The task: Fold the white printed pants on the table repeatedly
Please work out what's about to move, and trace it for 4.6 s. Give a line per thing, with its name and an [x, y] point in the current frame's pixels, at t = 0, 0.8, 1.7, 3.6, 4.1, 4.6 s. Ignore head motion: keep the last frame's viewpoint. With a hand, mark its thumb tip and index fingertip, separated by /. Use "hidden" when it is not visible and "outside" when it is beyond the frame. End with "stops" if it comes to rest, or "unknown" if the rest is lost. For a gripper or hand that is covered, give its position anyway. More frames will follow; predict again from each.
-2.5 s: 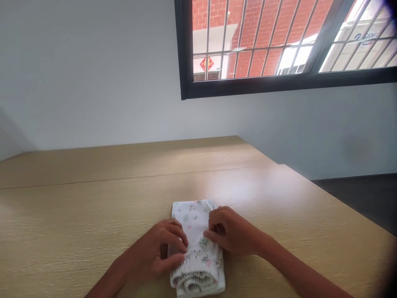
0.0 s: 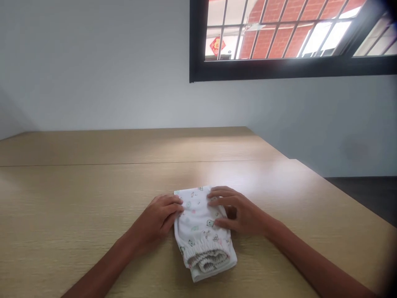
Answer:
white printed pants: [202, 231] [206, 243] [199, 220] hidden [196, 218] [189, 214]
left hand: [178, 212]/[186, 210] [187, 222]/[184, 221] [188, 238]/[192, 214] [100, 145]/[121, 120] unknown
right hand: [214, 222]/[208, 207] [216, 215]/[218, 213] [212, 249]/[218, 242] unknown

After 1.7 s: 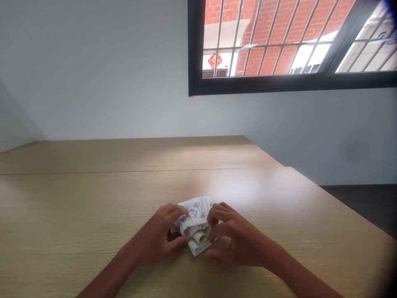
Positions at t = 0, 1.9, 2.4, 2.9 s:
white printed pants: [197, 223] [202, 257] [195, 222] [188, 219]
left hand: [187, 241]/[190, 218] [127, 158]/[138, 140] unknown
right hand: [209, 251]/[214, 244] [285, 153]/[257, 128] [210, 192]/[200, 196] [227, 200]/[218, 197]

